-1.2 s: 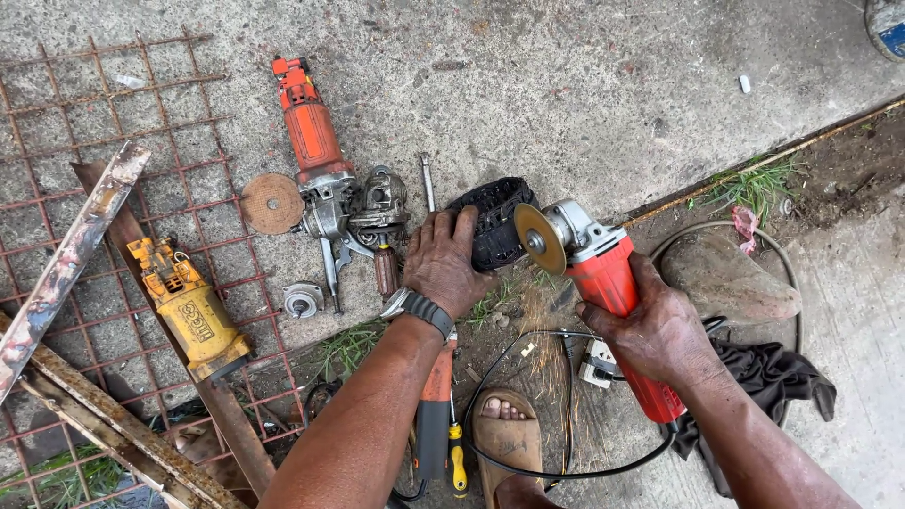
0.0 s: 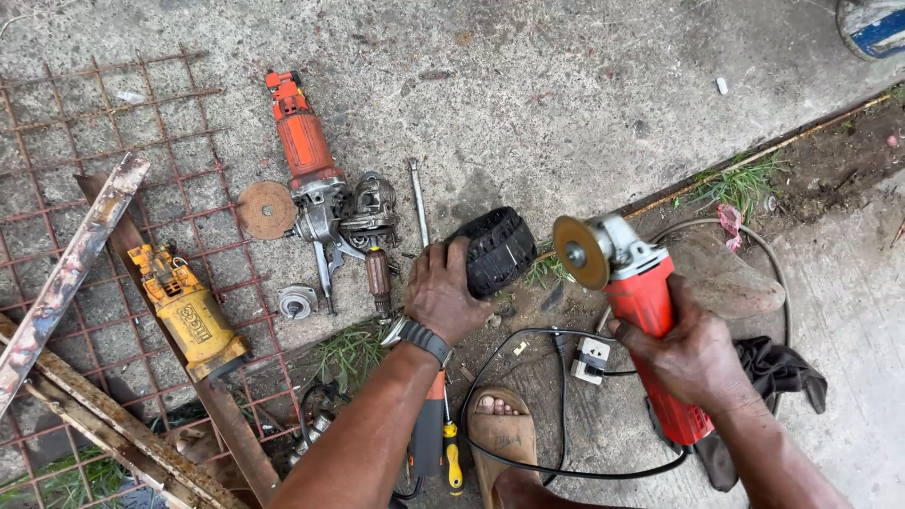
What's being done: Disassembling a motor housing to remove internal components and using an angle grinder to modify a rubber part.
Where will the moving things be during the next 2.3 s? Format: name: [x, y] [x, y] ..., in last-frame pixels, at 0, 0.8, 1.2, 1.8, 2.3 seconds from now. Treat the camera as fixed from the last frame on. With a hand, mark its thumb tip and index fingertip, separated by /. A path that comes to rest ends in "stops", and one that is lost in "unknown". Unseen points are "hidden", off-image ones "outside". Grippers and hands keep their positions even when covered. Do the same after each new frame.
red corded angle grinder: [643, 307] [614, 320] [611, 320] [606, 316] [602, 309]
right hand: [617, 327]/[658, 306] [591, 347]/[622, 303] [589, 347]/[620, 304] [583, 341]/[613, 294] [584, 333]/[616, 285]

